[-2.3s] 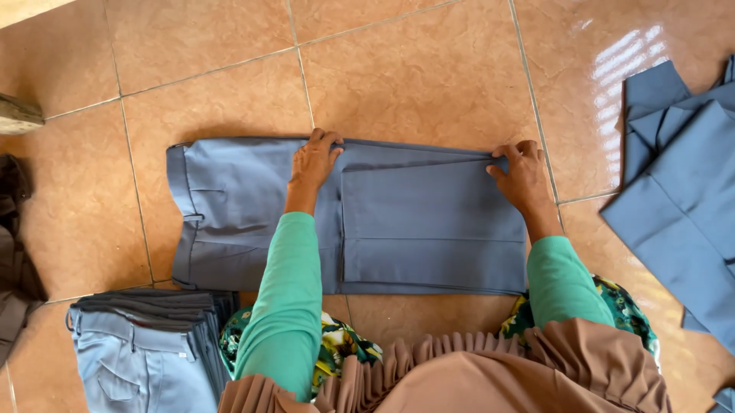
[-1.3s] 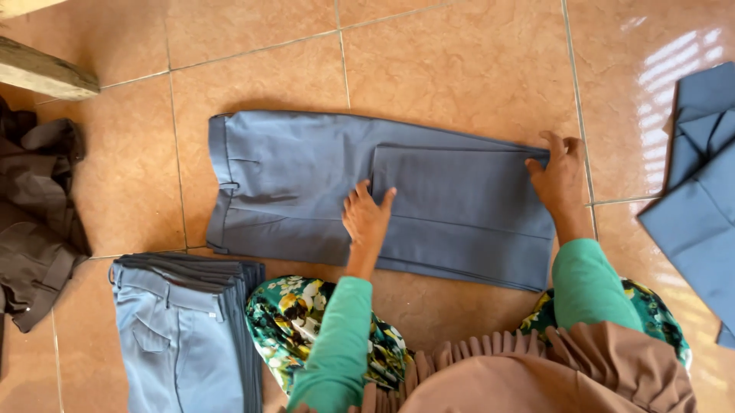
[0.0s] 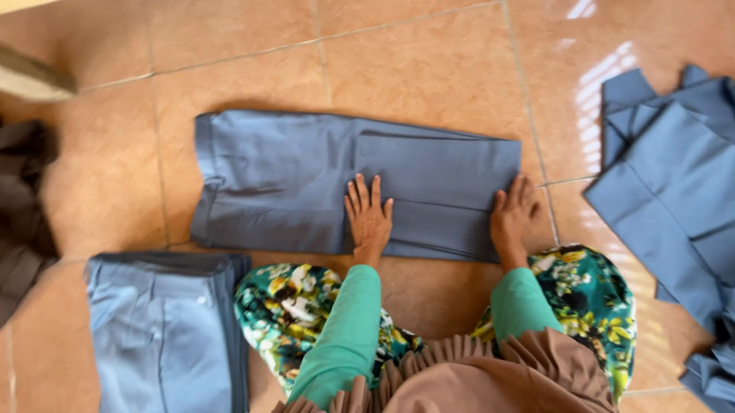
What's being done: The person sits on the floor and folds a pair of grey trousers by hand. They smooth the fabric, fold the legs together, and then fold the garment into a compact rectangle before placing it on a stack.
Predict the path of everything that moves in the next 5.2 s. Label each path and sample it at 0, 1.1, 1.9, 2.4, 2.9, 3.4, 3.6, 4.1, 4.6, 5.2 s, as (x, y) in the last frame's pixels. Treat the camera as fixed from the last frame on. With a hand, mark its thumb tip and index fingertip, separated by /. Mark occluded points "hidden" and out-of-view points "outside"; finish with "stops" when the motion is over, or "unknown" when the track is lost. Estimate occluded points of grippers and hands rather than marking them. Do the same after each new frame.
grey trousers: (356, 187) (431, 202) (414, 202) (409, 192) (412, 197) (404, 194) (415, 195) (410, 196) (413, 198) (412, 213)
left hand: (391, 200)/(376, 177) (397, 198)/(420, 197) (353, 234)/(325, 220) (390, 227)/(381, 204) (378, 229)/(372, 206) (384, 225)/(377, 201) (382, 225)/(375, 201) (382, 226)/(374, 203) (364, 228)/(338, 214) (370, 250)/(360, 242)
right hand: (500, 191)/(520, 174) (416, 221)/(425, 191) (465, 220)/(471, 200) (419, 229)/(430, 205) (368, 227)/(368, 202) (448, 133)/(460, 110) (394, 183)/(401, 156) (446, 219)/(458, 196) (466, 232)/(484, 211) (446, 276)/(455, 224)

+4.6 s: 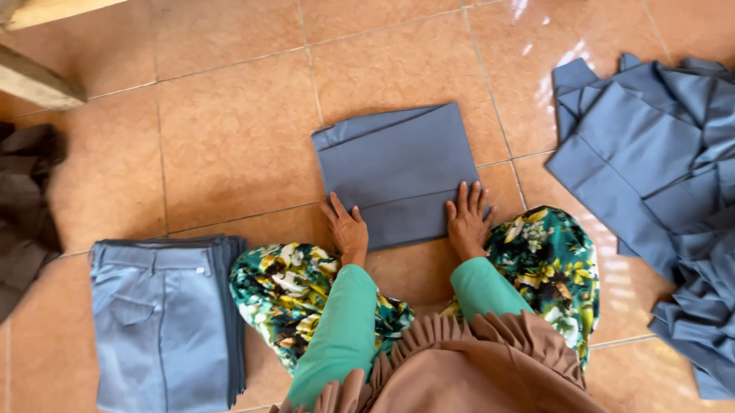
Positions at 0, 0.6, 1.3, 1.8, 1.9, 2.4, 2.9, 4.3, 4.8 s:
grey trousers: (399, 176) (397, 185) (367, 175) (380, 172) (383, 174) (383, 176) (385, 175) (390, 168) (392, 170)
left hand: (355, 208)/(331, 195) (359, 213)/(351, 215) (417, 189)/(419, 214) (332, 213)/(323, 224) (318, 222)/(299, 231) (427, 225)/(419, 199) (433, 222)/(426, 194) (390, 202)/(384, 181) (323, 224)/(325, 214)
right hand: (448, 204)/(463, 184) (432, 245)/(437, 195) (408, 212)/(421, 206) (431, 203)/(437, 189) (442, 207)/(452, 189) (442, 174)/(450, 172) (439, 137)/(448, 143) (398, 196)/(406, 173) (466, 208)/(465, 199)

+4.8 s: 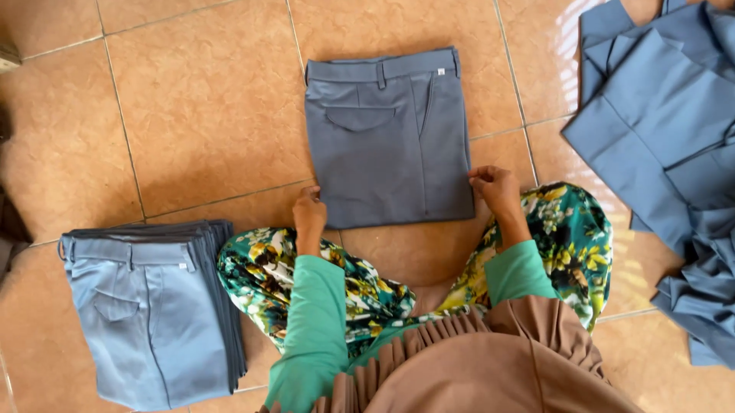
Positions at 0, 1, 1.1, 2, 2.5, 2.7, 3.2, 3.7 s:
grey trousers: (388, 140) (388, 140) (388, 140) (375, 156) (327, 165) (191, 198) (146, 324) (140, 326)
left hand: (315, 200)/(316, 188) (313, 205)/(310, 209) (312, 203)/(306, 202) (384, 217)/(374, 220) (256, 227)/(253, 215) (132, 295)/(117, 295) (179, 397)/(164, 398) (171, 398)/outside
right hand: (469, 182)/(469, 172) (470, 208)/(475, 210) (470, 207)/(474, 208) (436, 163)/(431, 160) (406, 87)/(416, 76) (259, 84)/(270, 54) (170, 250)/(168, 224) (176, 256)/(163, 232)

